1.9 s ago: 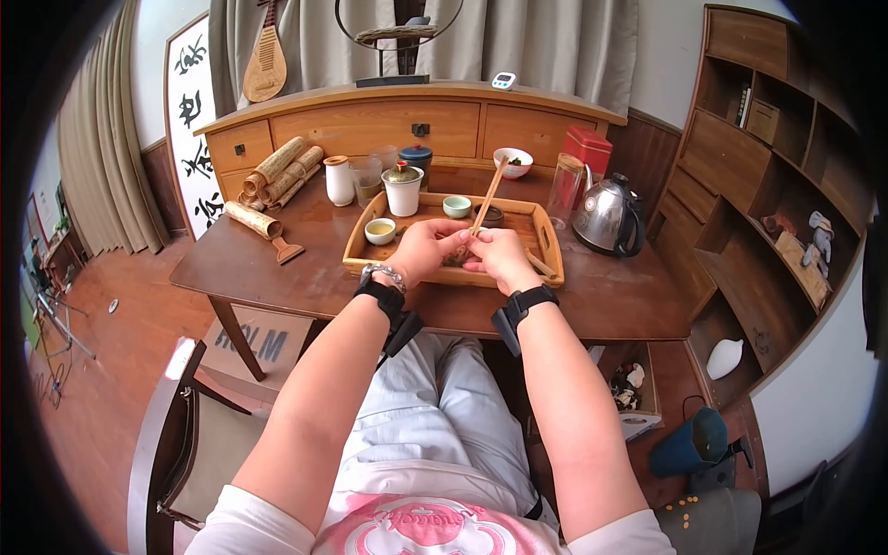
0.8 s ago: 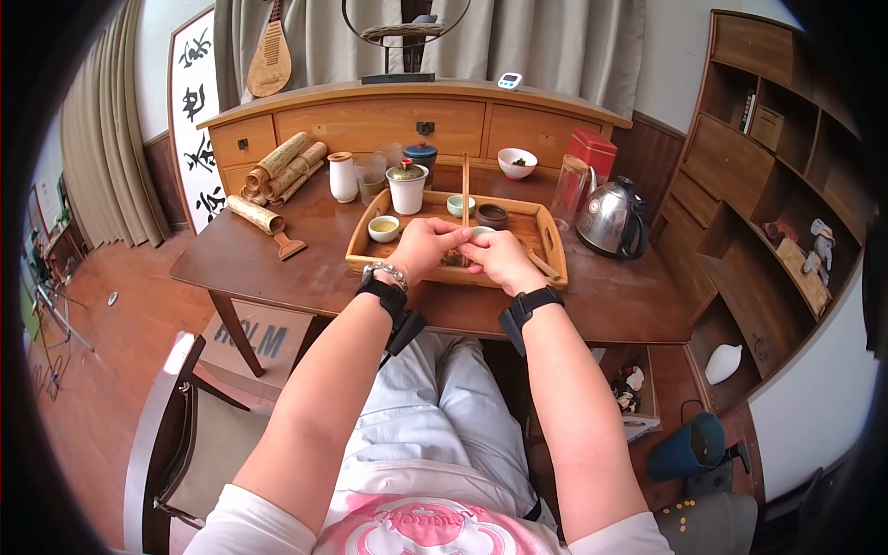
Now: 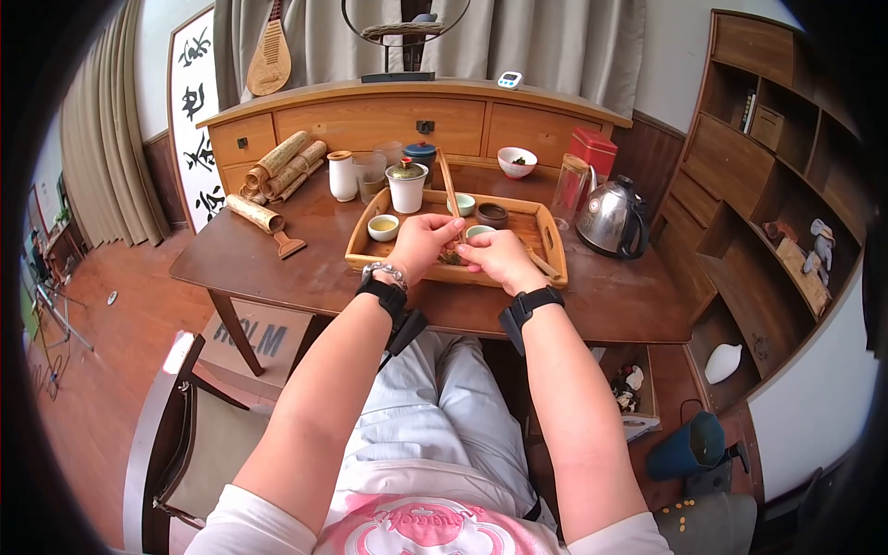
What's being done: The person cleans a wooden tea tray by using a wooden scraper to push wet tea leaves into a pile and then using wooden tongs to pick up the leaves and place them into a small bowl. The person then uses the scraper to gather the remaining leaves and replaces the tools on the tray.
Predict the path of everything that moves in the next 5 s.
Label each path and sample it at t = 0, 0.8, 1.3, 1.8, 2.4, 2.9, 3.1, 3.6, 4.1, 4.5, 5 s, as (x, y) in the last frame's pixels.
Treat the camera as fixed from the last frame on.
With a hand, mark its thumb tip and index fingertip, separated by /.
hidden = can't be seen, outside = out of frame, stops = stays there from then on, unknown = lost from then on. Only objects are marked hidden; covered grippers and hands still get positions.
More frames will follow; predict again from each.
wooden tea tongs: (451, 196) (431, 202) (434, 201) (437, 200) (484, 184) (514, 180) (493, 178) (447, 178) (417, 201) (410, 217) (412, 212)
left hand: (461, 220)/(464, 228) (448, 208)/(451, 222) (452, 209)/(451, 225) (454, 211)/(451, 227) (466, 221)/(459, 234) (465, 217)/(462, 233) (461, 193)/(467, 210) (440, 179)/(458, 172) (429, 217)/(435, 182) (437, 231)/(427, 206) (431, 224)/(427, 203)
right hand: (456, 245)/(456, 253) (456, 246)/(469, 238) (459, 243)/(472, 251) (459, 244)/(468, 254) (474, 229)/(472, 244) (505, 225)/(497, 240) (489, 233)/(485, 250) (474, 246)/(485, 259) (502, 234)/(510, 243) (510, 233)/(515, 240) (507, 238)/(515, 248)

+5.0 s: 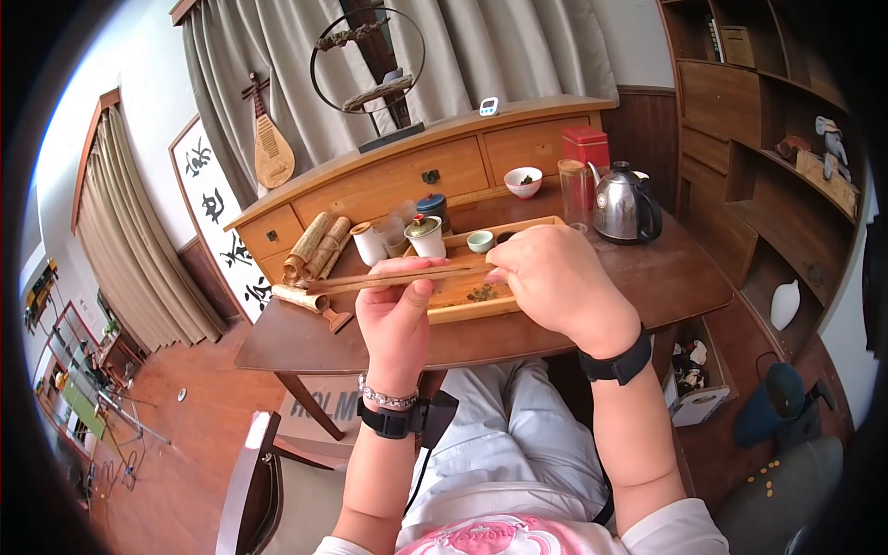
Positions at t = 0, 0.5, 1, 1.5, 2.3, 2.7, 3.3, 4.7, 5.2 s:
wooden tea tongs: (409, 276) (408, 274) (402, 269) (404, 273) (411, 261) (480, 221) (496, 229) (525, 256) (531, 238)
left hand: (425, 282)/(418, 266) (424, 283)/(419, 255) (420, 273)/(419, 246) (429, 276)/(430, 260) (441, 270)/(432, 251) (493, 302)/(479, 302) (504, 289)/(510, 306) (583, 252)/(600, 248) (604, 284)/(615, 282)
right hand: (496, 272)/(508, 277) (502, 272)/(512, 276) (489, 286)/(510, 288) (460, 290)/(447, 235) (450, 286)/(434, 226) (470, 252)/(455, 240) (490, 245)/(478, 237) (541, 255)/(543, 250) (546, 240)/(541, 231)

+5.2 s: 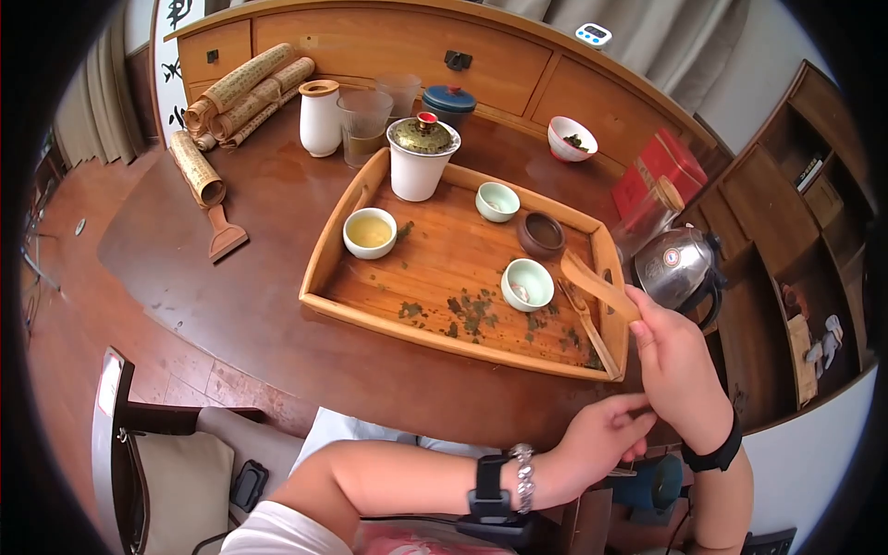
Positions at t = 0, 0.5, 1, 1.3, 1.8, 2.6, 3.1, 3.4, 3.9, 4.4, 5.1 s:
wooden tea tongs: (610, 296) (583, 312) (573, 305) (579, 297) (581, 246) (585, 223) (585, 223) (592, 221) (594, 229) (596, 203) (458, 195)
pale green teacup: (527, 284) (527, 284) (531, 286) (530, 278) (535, 228) (550, 222) stops
left hand: (650, 418)/(657, 414) (603, 475)/(618, 458) (581, 468)/(596, 453) (550, 448)/(560, 436) (530, 449)/(522, 446) (520, 426)/(520, 430) stops
right hand: (637, 327)/(630, 295) (623, 334)/(613, 285) (613, 320)/(617, 315) (619, 313)/(617, 297) (627, 261)/(621, 240) (626, 223)/(625, 216) (623, 221)/(621, 214) (634, 223)/(630, 215) (640, 241)/(639, 235) (638, 218)/(635, 205) (498, 209)/(497, 196)

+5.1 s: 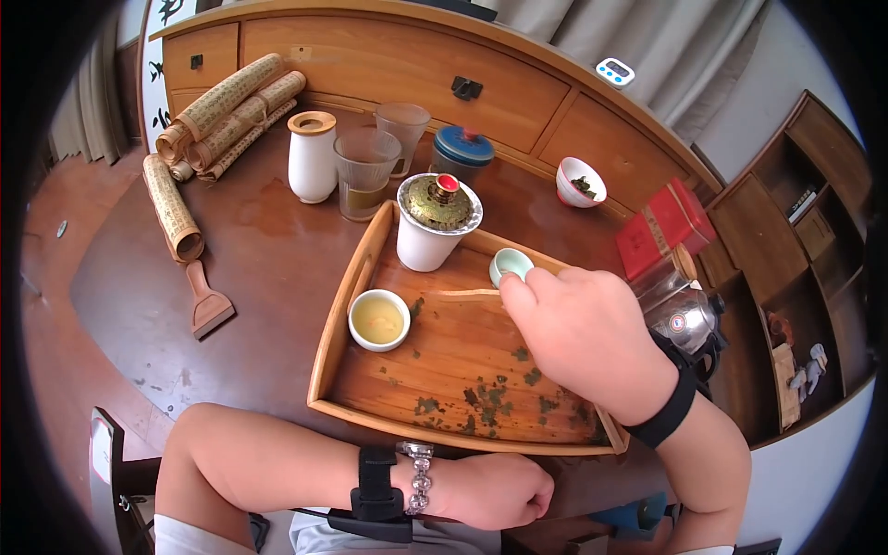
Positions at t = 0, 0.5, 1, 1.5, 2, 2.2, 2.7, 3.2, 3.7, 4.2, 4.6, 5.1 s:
wooden tea tongs: (488, 294) (509, 340) (531, 395) (530, 409) (577, 412) (622, 420) (642, 412) (651, 426) (624, 439) (618, 430) (634, 428) (647, 413)
narrow wooden tea scoop: (606, 423) (606, 423) (606, 423) (606, 423) (606, 423) (606, 423) (606, 423) (606, 423) (606, 423) (606, 423) (628, 420) (632, 378)
left hand: (536, 512)/(534, 511) (541, 512)/(535, 511) (534, 512)/(531, 511) (531, 513)/(526, 508) (502, 388)/(480, 377) (453, 332)/(428, 324) (442, 328)/(414, 323) (445, 352)/(423, 341) (445, 353)/(425, 338) (445, 353)/(423, 339) (446, 353)/(421, 343) (449, 361)/(425, 351)
right hand: (532, 314)/(533, 300) (554, 355)/(560, 353) (570, 424)/(569, 397) (557, 438)/(566, 411) (596, 429)/(591, 424) (633, 433)/(625, 432) (655, 421)/(663, 412) (669, 438)/(659, 429) (647, 447)/(640, 435) (643, 439)/(640, 426) (650, 436)/(650, 429) (660, 420)/(653, 423)

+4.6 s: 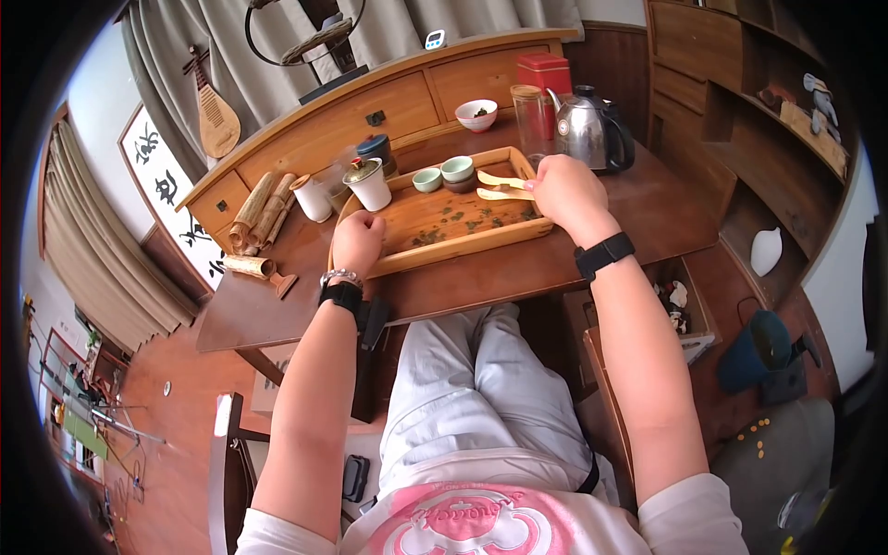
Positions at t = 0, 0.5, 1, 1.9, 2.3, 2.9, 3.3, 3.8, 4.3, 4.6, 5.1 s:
wooden tea tongs: (513, 189) (505, 171) (498, 169) (500, 181) (493, 192) (478, 195) (466, 188) (457, 184) (454, 191) (448, 175) (457, 116)
narrow wooden tea scoop: (505, 187) (482, 164) (481, 176) (473, 216) (473, 216) (473, 216) (473, 216) (473, 216) (468, 214) (458, 196) (458, 130)
left hand: (378, 219)/(374, 227) (378, 219)/(375, 228) (378, 220)/(375, 228) (380, 221)/(377, 229) (383, 210)/(379, 217) (402, 203)/(391, 200) (373, 160)/(366, 166) (313, 173)/(316, 182) (309, 188)/(316, 196) (310, 193)/(316, 201) (315, 205)/(321, 211)
right hand: (530, 185)/(543, 186) (520, 169)/(533, 178) (511, 163)/(518, 178) (513, 177)/(523, 192) (507, 182)/(521, 192) (496, 186)/(508, 183) (480, 178)/(493, 173) (467, 176)/(479, 168) (466, 184)/(475, 180) (464, 168)/(465, 163) (472, 119)/(476, 121)

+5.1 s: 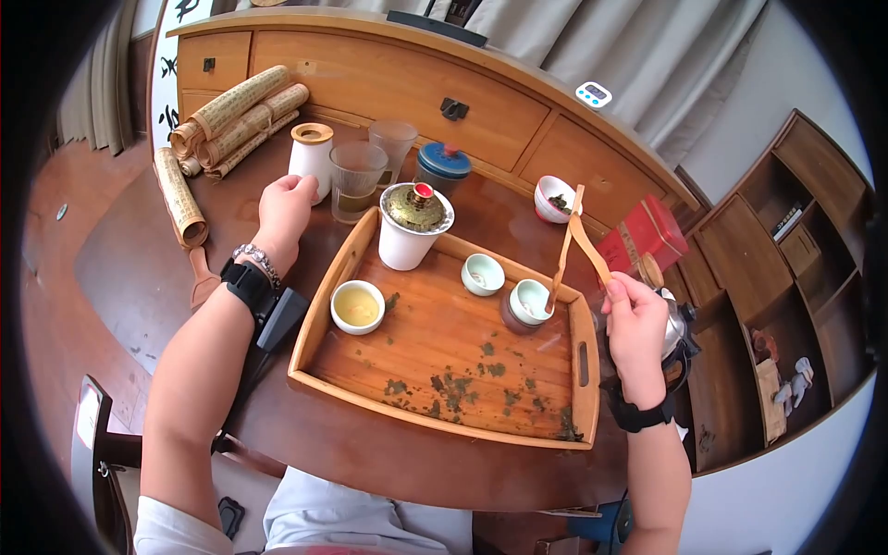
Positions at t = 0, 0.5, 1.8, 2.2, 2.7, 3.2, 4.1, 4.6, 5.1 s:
wooden tea tongs: (592, 254) (587, 271) (639, 373) (628, 387) (631, 390) (627, 385) (623, 385) (634, 401) (628, 406)
narrow wooden tea scoop: (565, 250) (559, 261) (608, 346) (589, 361) (598, 364) (591, 360) (583, 361) (587, 370) (590, 372)
right hand: (609, 283)/(604, 279) (603, 294)/(600, 285) (649, 395)/(650, 384) (644, 405)/(644, 395) (645, 408)/(645, 398) (646, 406)/(650, 396) (641, 405)/(643, 396) (650, 422)/(651, 415) (644, 424)/(647, 416)

